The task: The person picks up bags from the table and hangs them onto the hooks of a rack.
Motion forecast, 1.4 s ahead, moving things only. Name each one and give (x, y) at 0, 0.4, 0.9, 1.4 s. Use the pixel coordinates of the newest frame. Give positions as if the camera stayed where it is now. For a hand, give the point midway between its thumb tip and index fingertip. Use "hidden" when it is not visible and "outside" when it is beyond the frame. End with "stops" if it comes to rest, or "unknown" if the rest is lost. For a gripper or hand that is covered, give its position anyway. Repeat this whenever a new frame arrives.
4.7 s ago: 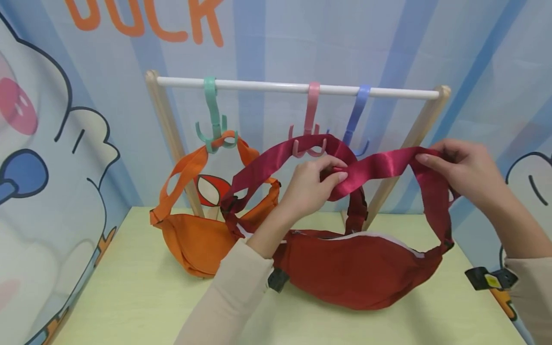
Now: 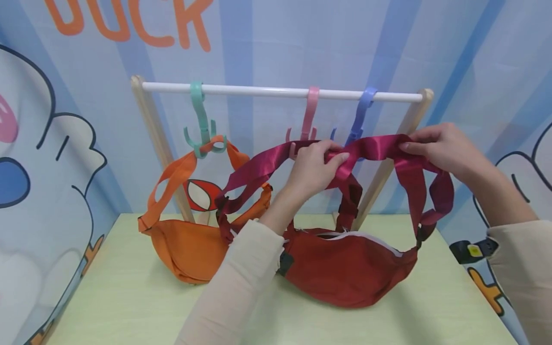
left hand: (338, 154) (337, 144) (328, 138) (334, 140)

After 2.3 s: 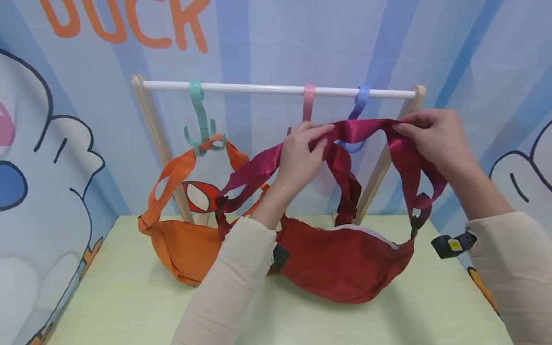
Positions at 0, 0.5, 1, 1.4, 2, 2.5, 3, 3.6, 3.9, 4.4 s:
left hand: (325, 136) (327, 143) (327, 142) (325, 143) (326, 147) (327, 159) (324, 160) (320, 161) (323, 163) (328, 161)
right hand: (384, 127) (382, 131) (383, 126) (378, 130) (386, 149) (383, 165) (378, 171) (379, 178) (378, 173) (384, 163)

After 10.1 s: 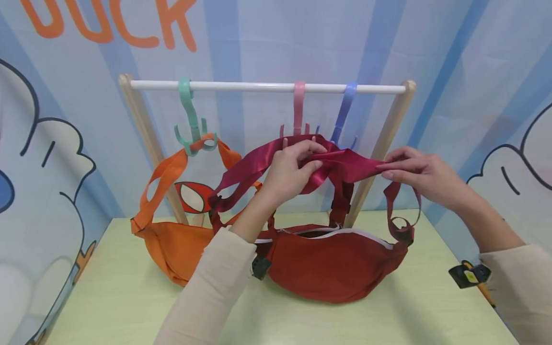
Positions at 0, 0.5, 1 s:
left hand: (319, 159) (323, 157) (321, 147)
right hand: (374, 174) (380, 156) (373, 143)

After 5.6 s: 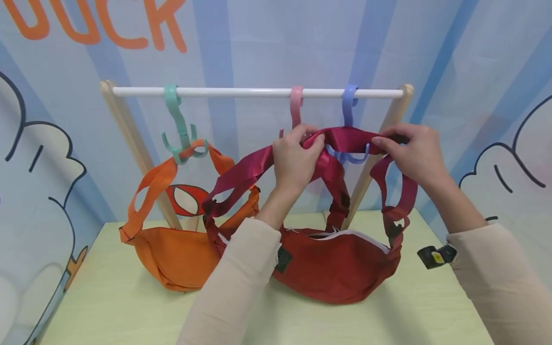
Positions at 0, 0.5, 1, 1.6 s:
dark red waist bag with white zipper: (336, 265) (340, 268) (346, 274) (348, 275)
left hand: (317, 136) (317, 140) (318, 146) (329, 147)

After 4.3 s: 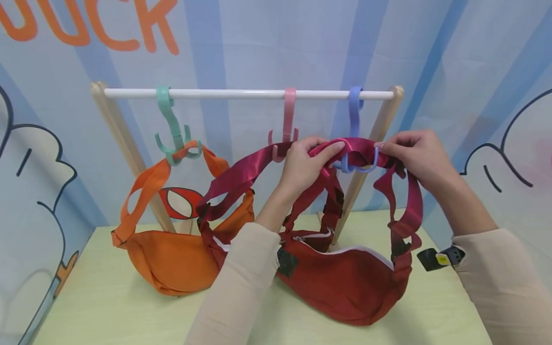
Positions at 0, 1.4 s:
dark red waist bag with white zipper: (342, 281) (331, 280)

